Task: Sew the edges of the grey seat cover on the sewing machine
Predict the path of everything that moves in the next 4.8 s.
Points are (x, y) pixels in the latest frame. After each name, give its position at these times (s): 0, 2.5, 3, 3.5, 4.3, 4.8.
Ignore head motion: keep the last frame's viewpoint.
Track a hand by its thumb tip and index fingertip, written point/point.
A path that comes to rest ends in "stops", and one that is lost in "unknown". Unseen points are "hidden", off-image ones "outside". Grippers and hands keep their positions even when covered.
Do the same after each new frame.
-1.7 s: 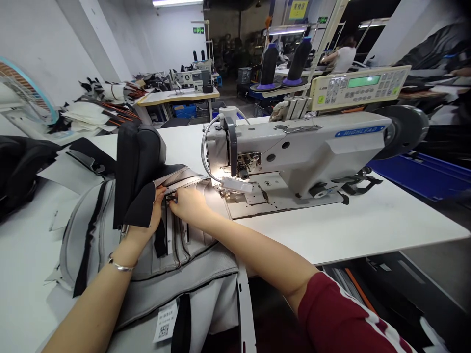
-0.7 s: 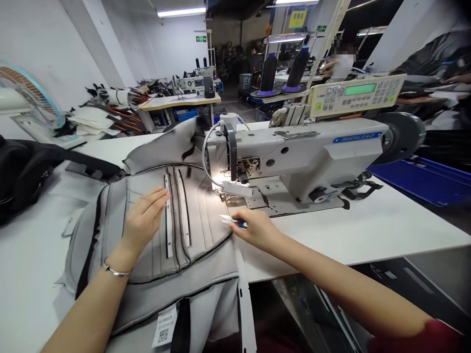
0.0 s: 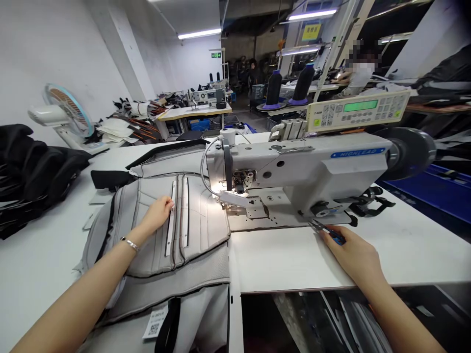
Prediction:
grey seat cover: (155, 230) (161, 203) (164, 205) (166, 201) (171, 207) (174, 201)
long white slotted plastic strip: (235, 304) (225, 276) (221, 274) (219, 295) (228, 307) (232, 296)
right hand: (321, 230)/(322, 229) (208, 246)/(211, 239) (210, 243)/(214, 239) (221, 241)/(220, 244) (226, 269)/(232, 279) (228, 262)/(234, 272)

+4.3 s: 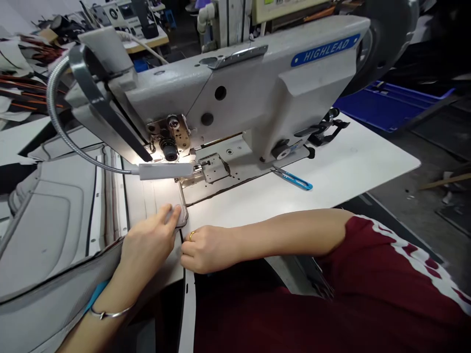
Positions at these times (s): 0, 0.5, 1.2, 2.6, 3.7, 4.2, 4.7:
grey seat cover: (70, 216) (74, 204) (77, 192) hidden hidden (61, 196) (100, 206)
long white slotted plastic strip: (189, 299) (191, 287) (187, 258) hidden hidden (188, 268) (188, 256)
left hand: (166, 225)/(177, 208) (164, 219)/(178, 204) (166, 197)/(177, 190) unknown
right hand: (188, 252)/(197, 259) (189, 243)/(197, 251) (187, 224)/(193, 233) unknown

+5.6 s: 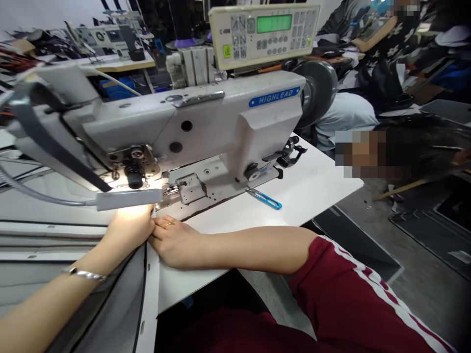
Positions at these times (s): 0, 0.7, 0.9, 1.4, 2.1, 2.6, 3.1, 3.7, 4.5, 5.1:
grey seat cover: (48, 265) (4, 280) (10, 273) outside outside (51, 280) (45, 304) outside (9, 307) (23, 293)
long white slotted plastic strip: (150, 299) outside outside outside outside outside outside outside (148, 329) (151, 308)
left hand: (144, 212)/(149, 214) outside/(47, 323) outside/(41, 335) outside/(52, 331) outside/(114, 341) (132, 257)/(146, 237) (92, 333)/(102, 324) (135, 247)/(151, 232) (141, 236)/(152, 226) (145, 226)/(153, 215)
right hand: (152, 246)/(148, 237) outside/(141, 311) outside/(137, 311) (77, 335)/(79, 325) (141, 295)/(144, 282) unknown

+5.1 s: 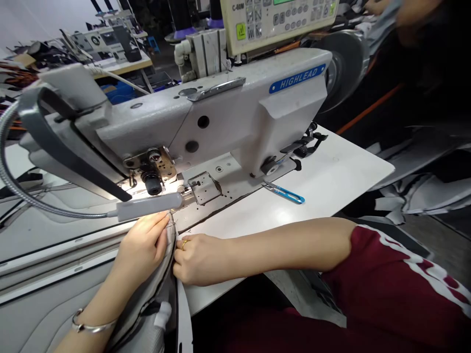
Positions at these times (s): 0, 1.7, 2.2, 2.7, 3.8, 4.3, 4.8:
grey seat cover: (59, 299) outside outside hidden (32, 336) outside outside
long white slotted plastic strip: (183, 314) hidden hidden hidden outside outside outside
left hand: (165, 229)/(171, 218) outside outside outside (254, 313)/(254, 310) outside outside/(70, 351)

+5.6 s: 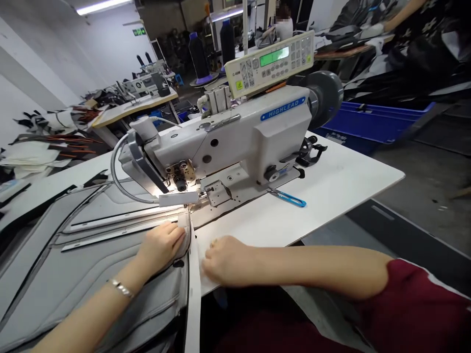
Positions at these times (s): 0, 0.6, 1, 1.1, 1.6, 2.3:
grey seat cover: (92, 260) (107, 253) (109, 252) (110, 251) (110, 247) (110, 240)
long white slotted plastic strip: (194, 299) (198, 298) (198, 295) (198, 295) (197, 288) (198, 290)
left hand: (181, 233)/(183, 236) (182, 230)/(188, 217) (183, 227)/(190, 216) (183, 226)/(190, 215) (182, 220)/(188, 211) (184, 237)/(192, 220)
right hand: (204, 268)/(209, 263) (198, 268)/(206, 271) (197, 264)/(205, 269) (197, 262)/(204, 269) (195, 255)/(201, 260) (196, 256)/(201, 262)

